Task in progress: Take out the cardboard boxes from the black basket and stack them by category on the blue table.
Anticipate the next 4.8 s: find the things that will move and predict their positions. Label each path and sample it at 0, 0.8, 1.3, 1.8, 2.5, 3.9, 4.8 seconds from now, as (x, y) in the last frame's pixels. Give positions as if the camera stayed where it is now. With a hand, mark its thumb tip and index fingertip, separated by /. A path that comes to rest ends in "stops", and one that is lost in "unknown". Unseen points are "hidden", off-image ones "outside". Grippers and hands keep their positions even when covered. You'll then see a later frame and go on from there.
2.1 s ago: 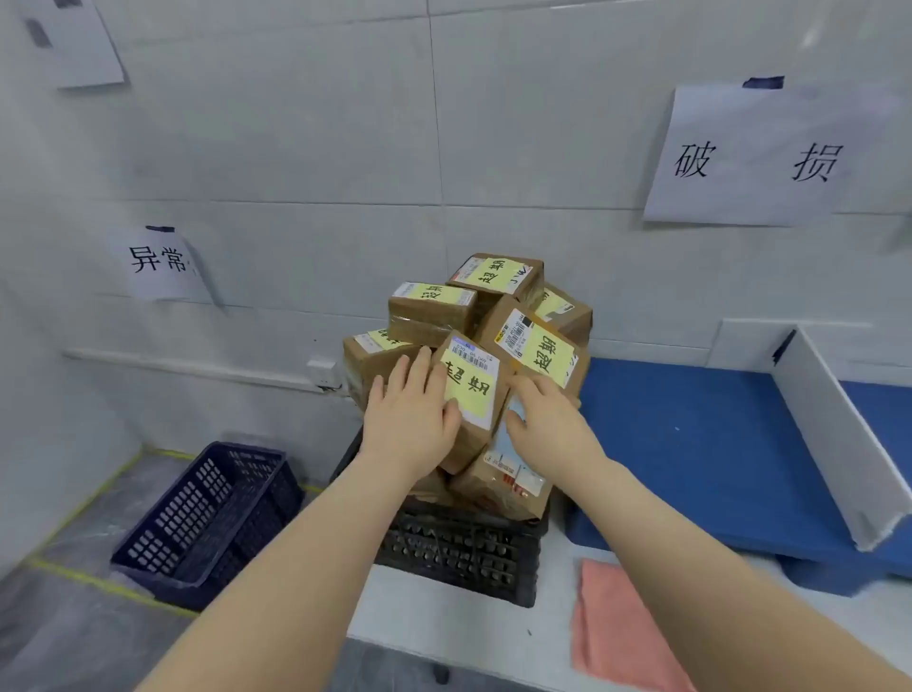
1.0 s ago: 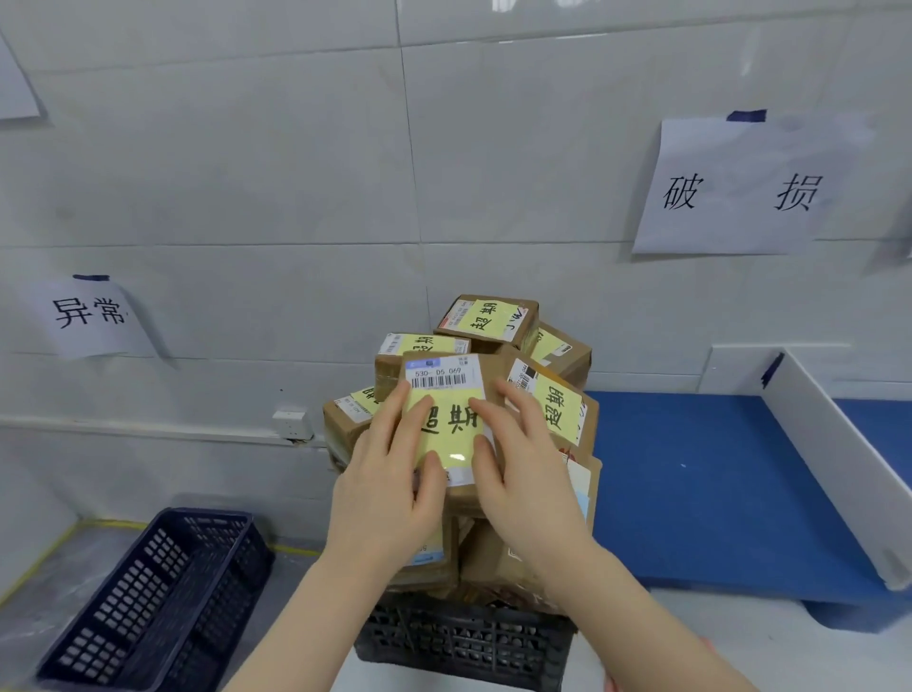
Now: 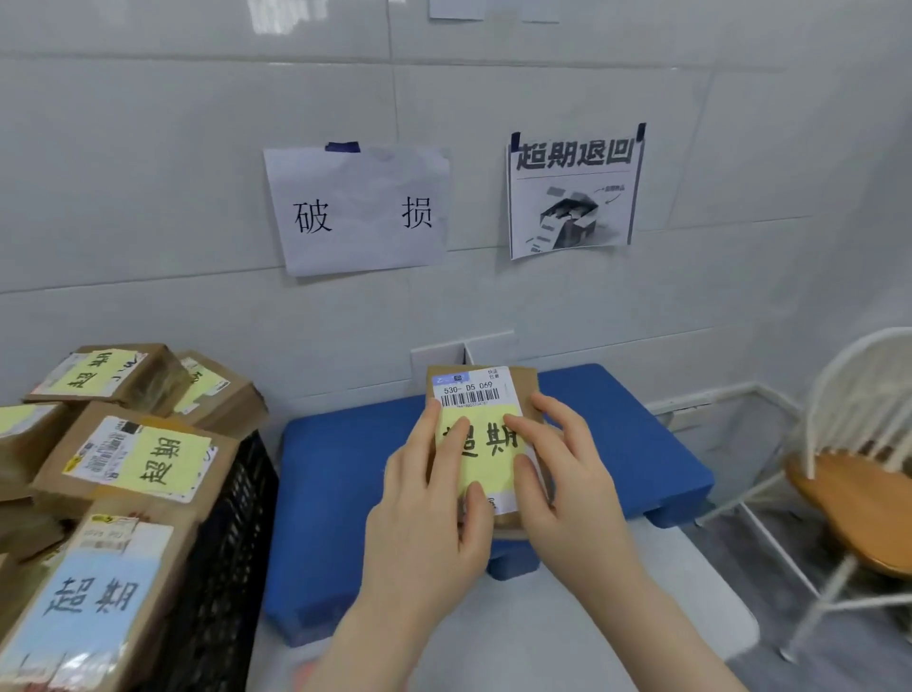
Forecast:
small cardboard box with yellow note and blue-marked barcode label: (484, 445) (585, 359) (563, 435) (530, 405) (504, 376) hidden (502, 381)
tall cardboard box with blue note: (88, 602) (88, 602) (88, 602) (88, 602) hidden (77, 600) outside
left hand: (476, 487)/(470, 421) (587, 378)/(569, 344) (558, 434)/(545, 413) (521, 406)/(509, 387) (499, 380)/(486, 357) (60, 594)/(74, 549) outside/(28, 538)
right hand: (523, 459)/(503, 422) (610, 365)/(598, 344) (581, 436)/(565, 418) (544, 404)/(531, 386) (516, 379)/(503, 362) (168, 536)/(141, 522) (58, 609)/(71, 532)

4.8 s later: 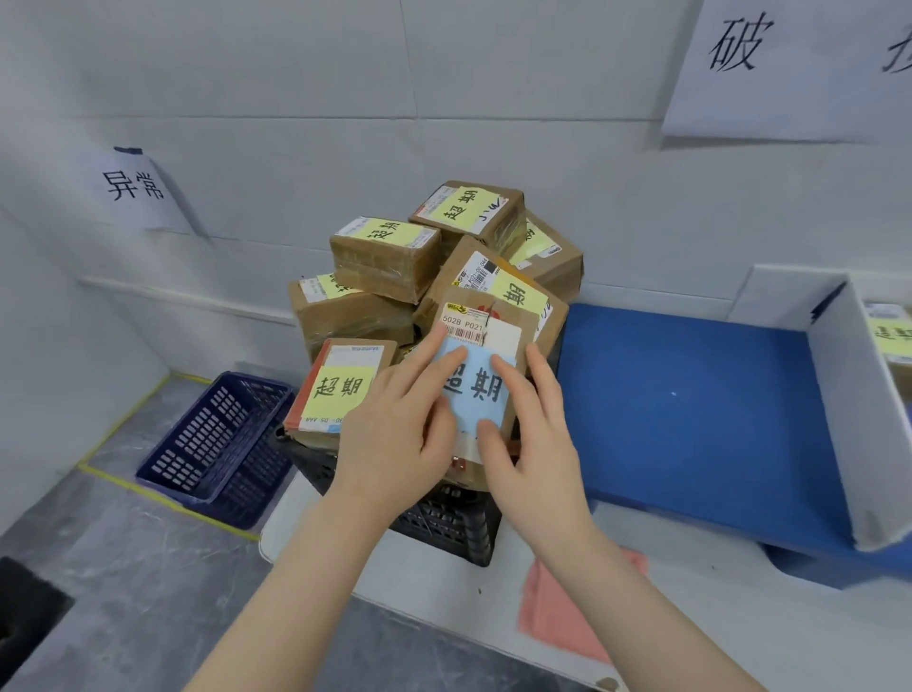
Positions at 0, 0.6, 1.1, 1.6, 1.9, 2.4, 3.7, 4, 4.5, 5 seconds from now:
tall cardboard box with blue note: (477, 387) (649, 382) outside outside outside outside outside outside outside outside
left hand: (446, 396)/(463, 347) (707, 427)/(704, 345) outside outside outside outside outside outside outside (765, 467)/(718, 434)
right hand: (481, 417)/(492, 355) (747, 444)/(763, 356) outside outside outside outside outside outside outside (853, 452)/(819, 415)

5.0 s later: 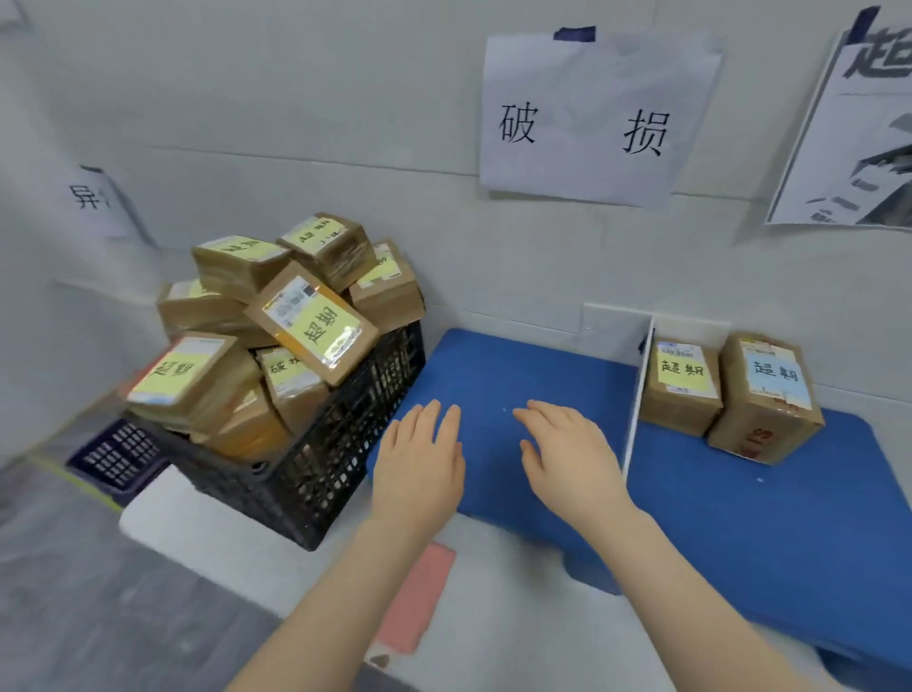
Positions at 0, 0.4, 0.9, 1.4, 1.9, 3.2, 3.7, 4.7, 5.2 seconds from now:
wide cardboard box with yellow note and orange tape: (314, 322) (314, 322) (314, 322) (311, 322) (295, 333) (525, 372) (842, 484) outside outside
left hand: (453, 450)/(446, 427) (297, 464)/(303, 444) (307, 413)/(299, 382) (313, 350)/(295, 317) (274, 344)/(274, 315) (501, 401)/(527, 335) (801, 512)/(827, 427) outside (890, 486)/(857, 466)
right hand: (530, 445)/(519, 415) (371, 444)/(364, 410) (347, 388)/(332, 364) (327, 322)/(308, 294) (314, 336)/(301, 305) (547, 407)/(558, 362) (866, 529)/(879, 472) outside (899, 486)/(901, 455)

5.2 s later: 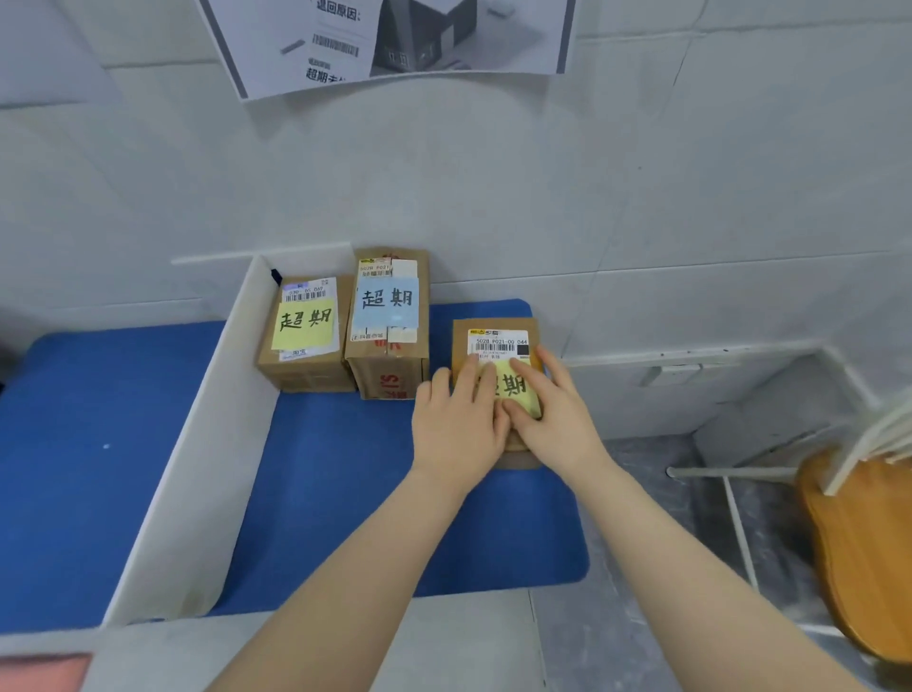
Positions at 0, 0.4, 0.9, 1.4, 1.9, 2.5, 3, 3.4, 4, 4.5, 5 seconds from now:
wide cardboard box with yellow note and orange tape: (500, 385) (478, 328) stops
left hand: (495, 406)/(482, 383) (463, 352)/(462, 322) (454, 337)/(465, 295) (136, 457)/(132, 407) outside outside outside outside outside outside outside
right hand: (506, 401)/(512, 360) (481, 331)/(487, 296) (478, 322)/(479, 289) (310, 358)/(280, 306) outside outside outside outside outside outside outside

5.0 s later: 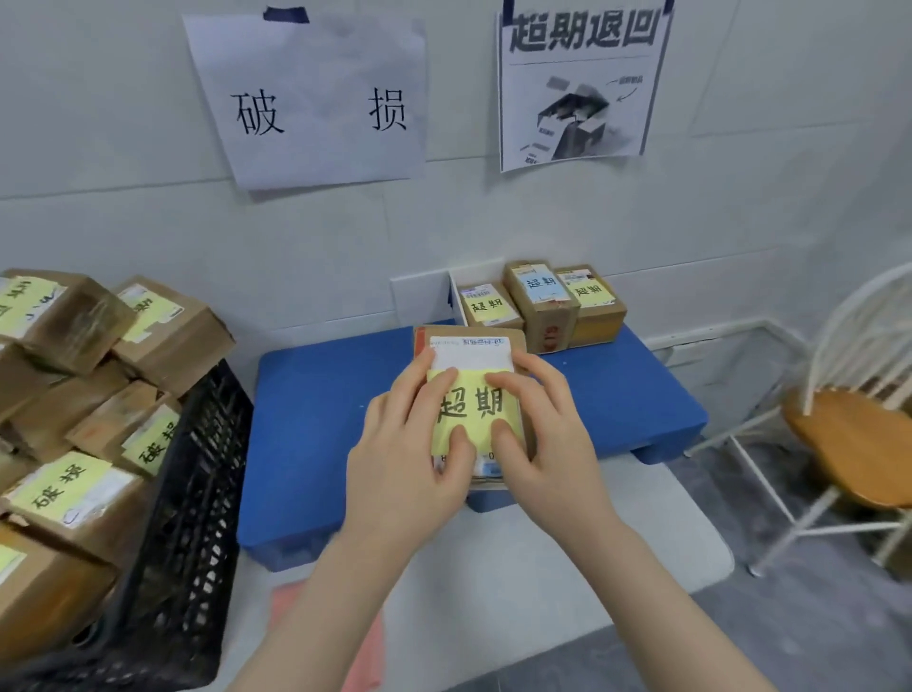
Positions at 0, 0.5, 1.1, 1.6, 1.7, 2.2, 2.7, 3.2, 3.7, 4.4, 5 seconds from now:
cardboard box with yellow note and red stripe: (472, 402) (528, 340) (550, 401) (522, 373) (518, 369) (518, 358) stops
small taped cardboard box with yellow note and white label: (14, 375) (14, 375) (14, 375) (14, 375) (14, 375) (14, 375) (14, 375) (14, 375) (14, 375) outside outside
left hand: (459, 431)/(455, 371) (529, 351)/(520, 308) (550, 395)/(540, 367) (510, 356)/(505, 343) (506, 354)/(501, 340) (510, 341)/(509, 321) (344, 416)/(323, 388) (28, 558)/(23, 512) outside outside outside
right hand: (502, 421)/(489, 378) (563, 342)/(548, 310) (572, 401)/(558, 382) (535, 367)/(524, 354) (529, 364)/(518, 351) (524, 356)/(514, 346) (392, 374)/(365, 357) (133, 493)/(103, 477) (59, 411)/(23, 399) outside outside

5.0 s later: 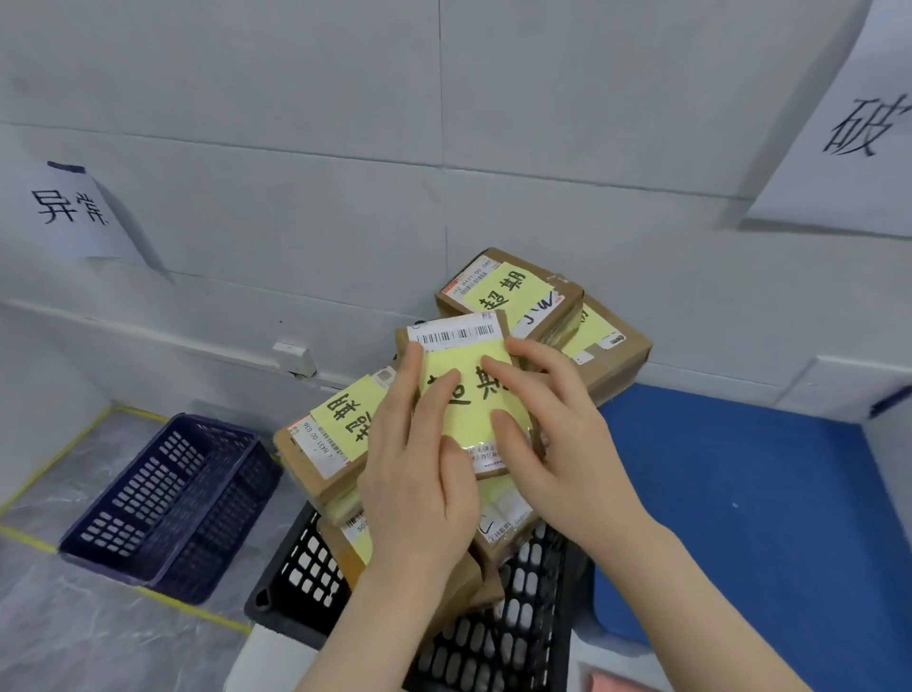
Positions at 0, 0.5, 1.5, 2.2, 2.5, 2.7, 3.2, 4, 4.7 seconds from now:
small taped cardboard box with yellow note and white label: (463, 391) (846, 478) outside outside outside outside outside hidden hidden
left hand: (442, 430)/(453, 372) (858, 539)/(863, 454) outside outside outside outside outside (728, 631)/(702, 552) (576, 535)/(560, 480)
right hand: (498, 410)/(487, 361) outside outside outside outside outside outside (845, 608)/(794, 551) (644, 479)/(606, 450)

